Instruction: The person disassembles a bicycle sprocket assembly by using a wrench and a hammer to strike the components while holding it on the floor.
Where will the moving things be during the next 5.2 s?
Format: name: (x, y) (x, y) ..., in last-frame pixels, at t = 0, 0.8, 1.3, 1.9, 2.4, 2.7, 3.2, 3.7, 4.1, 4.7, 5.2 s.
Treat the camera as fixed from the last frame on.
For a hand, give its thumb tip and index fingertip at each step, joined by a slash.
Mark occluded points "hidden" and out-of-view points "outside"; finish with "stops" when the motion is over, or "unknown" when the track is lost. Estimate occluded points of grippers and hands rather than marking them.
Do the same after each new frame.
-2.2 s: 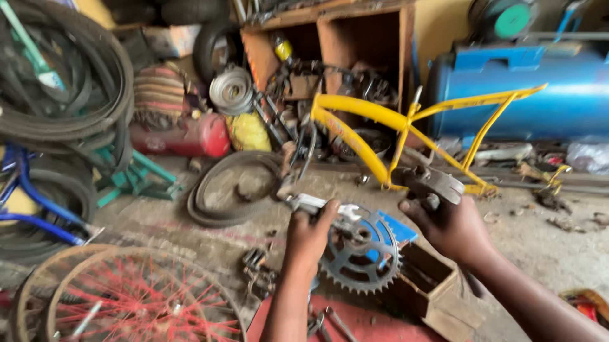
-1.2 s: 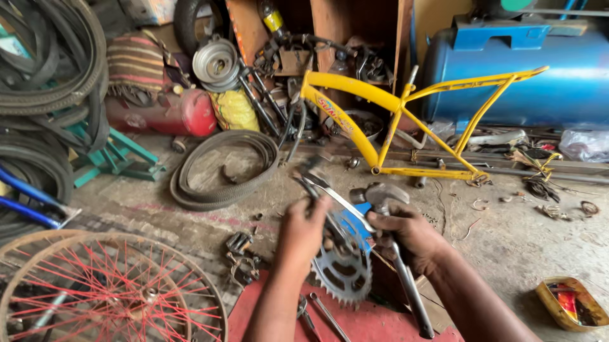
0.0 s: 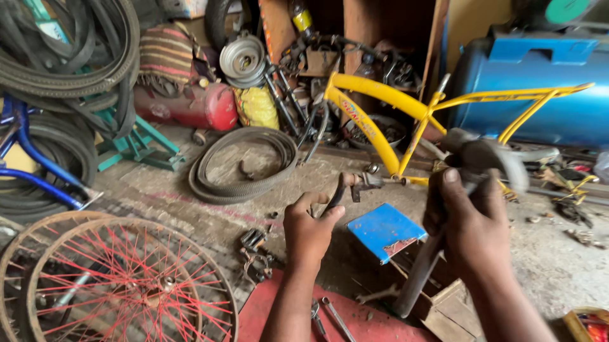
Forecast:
bicycle crank with toothed sprocket and pedal: (335, 198) (383, 218) (350, 164) (317, 115) (329, 157) (334, 177) (341, 205) (344, 201) (364, 236) (368, 238) (366, 232)
steel claw hammer: (447, 219) (433, 195) (418, 246) (481, 257) (417, 265) (454, 230) (457, 208) (520, 244) (515, 197) (439, 228) (435, 228)
left hand: (341, 208)/(325, 200) (365, 187)/(382, 226) (340, 176)/(372, 180) (337, 156)/(357, 148) (327, 165)/(356, 170) (364, 188)/(346, 216) (390, 210)/(387, 191) (350, 187)/(355, 176) (340, 177)/(357, 195) (344, 172)/(358, 166) (353, 187)/(349, 176)
right hand: (449, 172)/(445, 175) (387, 166)/(400, 148) (393, 244)/(398, 222) (443, 221)/(447, 198) (389, 224)/(395, 199) (420, 199)/(439, 158) (411, 182)/(419, 149) (482, 202)/(486, 217) (494, 166)/(482, 151) (392, 216)/(413, 217) (399, 215)/(411, 205)

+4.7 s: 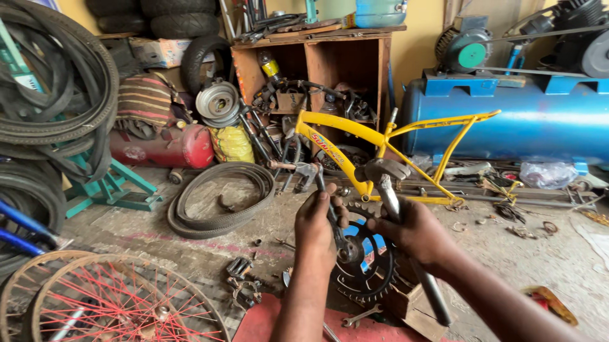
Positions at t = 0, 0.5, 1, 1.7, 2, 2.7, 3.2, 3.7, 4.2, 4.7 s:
bicycle crank with toothed sprocket and pedal: (350, 245) (348, 242) (341, 248) (334, 250) (341, 249) (324, 238) (324, 248) (335, 248) stops
steel claw hammer: (404, 228) (401, 227) (496, 182) (498, 188) (408, 211) (393, 231) (508, 163) (420, 192) (386, 229) (393, 217)
left hand: (325, 192)/(335, 186) (332, 205)/(328, 196) (332, 201)/(335, 211) (329, 204)/(330, 214) (337, 207)/(337, 216) (322, 200)/(320, 210) (321, 201)/(320, 209) (334, 206)/(330, 215) (331, 207)/(328, 212) (324, 211)/(330, 212)
right hand: (368, 223)/(384, 223) (373, 220)/(381, 212) (457, 162)/(459, 161) (448, 167)/(445, 170) (394, 199)/(395, 178) (383, 225)/(383, 212) (418, 187)/(417, 193) (414, 184)/(414, 189) (384, 232)/(387, 218) (372, 204)/(380, 219)

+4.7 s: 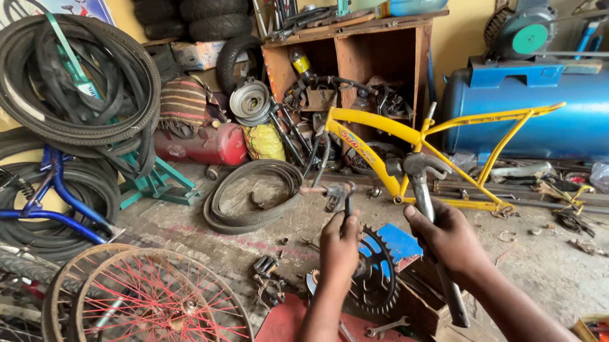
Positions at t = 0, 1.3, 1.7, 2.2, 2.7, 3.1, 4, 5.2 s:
bicycle crank with toothed sprocket and pedal: (364, 258) (391, 243) (391, 253) (401, 254) (391, 255) (398, 259) (380, 274) (379, 284)
steel claw hammer: (431, 226) (488, 198) (498, 201) (509, 200) (497, 204) (500, 203) (494, 193) (478, 199)
left hand: (354, 216)/(360, 217) (389, 269)/(375, 232) (356, 239)/(389, 240) (385, 250)/(386, 241) (392, 254)/(373, 211) (364, 228)/(377, 205) (380, 212)/(387, 224) (388, 216)/(384, 232)
right hand: (407, 211)/(416, 228) (490, 169)/(487, 176) (491, 175)/(492, 179) (506, 170)/(508, 176) (490, 171)/(494, 179) (497, 166)/(500, 173) (477, 186)/(471, 193) (466, 215)/(463, 185)

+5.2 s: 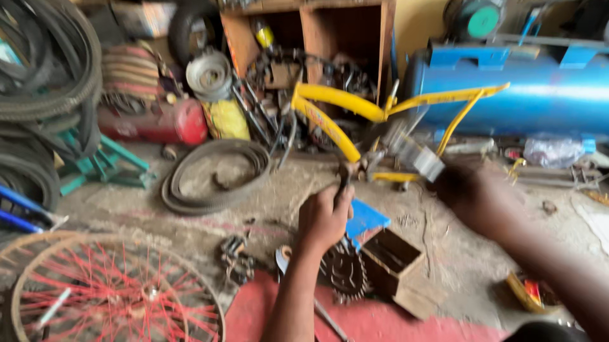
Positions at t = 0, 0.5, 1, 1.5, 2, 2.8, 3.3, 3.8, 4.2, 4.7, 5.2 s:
bicycle crank with toothed sprocket and pedal: (343, 255) (344, 260) (343, 259) (336, 256) (339, 264) (338, 263) (332, 254) (310, 239) (303, 233) (300, 236) (303, 242)
steel claw hammer: (433, 169) (415, 196) (584, 148) (442, 194) hidden hidden (421, 232) (351, 278) (334, 287) (335, 295) (335, 295)
small open-ended wrench: (352, 293) (352, 293) (352, 293) (352, 293) (352, 293) (352, 293) (352, 293) (352, 293) (352, 293) (343, 295) (346, 304)
left hand: (351, 188)/(348, 205) (359, 196)/(354, 212) (352, 192)/(350, 206) (344, 194)/(345, 205) (349, 197)/(349, 209) (346, 200)/(344, 211) (328, 195)/(330, 204) (313, 209)/(318, 199) (304, 208)/(309, 198) (298, 208)/(301, 200) (297, 205)/(299, 195)
right hand: (422, 185)/(420, 156) (400, 201)/(392, 164) (453, 180)/(449, 149) (416, 196)/(416, 154) (420, 202)/(418, 166) (441, 184)/(437, 177) (408, 221)/(415, 215) (348, 283)/(361, 286) (339, 299)/(336, 294) (357, 296)/(356, 300) (363, 313)/(356, 300)

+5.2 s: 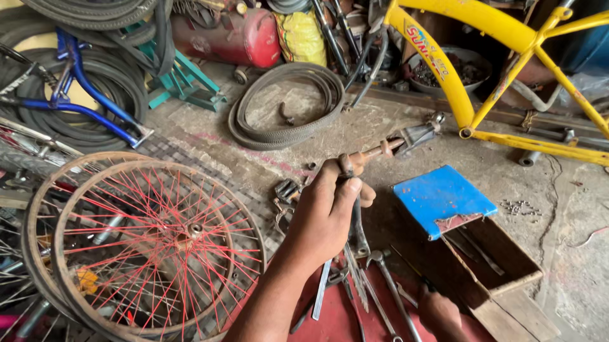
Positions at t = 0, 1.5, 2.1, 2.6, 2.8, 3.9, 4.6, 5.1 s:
bicycle crank with toothed sprocket and pedal: (358, 237) (369, 275) (339, 223) (383, 245) (385, 236) (428, 199) (419, 193) (438, 195)
small open-ended wrench: (407, 296) hidden (336, 229) hidden (408, 200) hidden hidden hidden
left hand: (357, 177)/(363, 160) (343, 162)/(352, 144) (315, 144)/(321, 118) (374, 160)/(381, 133) (383, 165)/(396, 146) (403, 182)/(420, 187) (379, 174)/(401, 188) (394, 161)/(377, 197)
right hand: (428, 301)/(422, 282) (402, 200)/(403, 178) (393, 179)/(387, 163) (400, 168)/(389, 147) (403, 160)/(393, 147) (476, 142)/(450, 155) (508, 131)/(473, 147) (554, 133)/(494, 167)

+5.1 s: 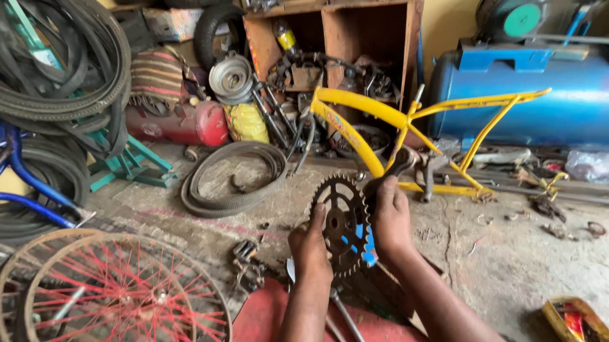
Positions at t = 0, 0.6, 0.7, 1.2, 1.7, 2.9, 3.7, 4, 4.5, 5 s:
bicycle crank with toothed sprocket and pedal: (347, 220) (381, 218) (384, 214) (373, 205) (374, 199) (355, 219) (354, 218) (346, 219) (333, 237) (315, 264)
small open-ended wrench: (402, 163) (429, 145) (430, 143) (407, 149) (400, 148) (363, 163) (382, 166) (372, 163) (337, 185) (330, 215)
left hand: (320, 204)/(313, 230) (362, 248)/(343, 229) (380, 271)/(331, 231) (390, 255)/(376, 220) (367, 232)/(363, 214) (369, 228)/(358, 214) (367, 244)/(349, 220) (330, 210)/(335, 221) (313, 192)/(302, 171) (306, 197)/(310, 198)
right hand: (390, 179)/(371, 199) (431, 153)/(397, 172) (435, 151)/(401, 168) (407, 157)/(385, 179) (404, 153)/(386, 177) (368, 170)/(368, 190) (379, 174)/(361, 189) (374, 173)/(363, 184) (340, 196)/(333, 188) (334, 215)/(324, 209)

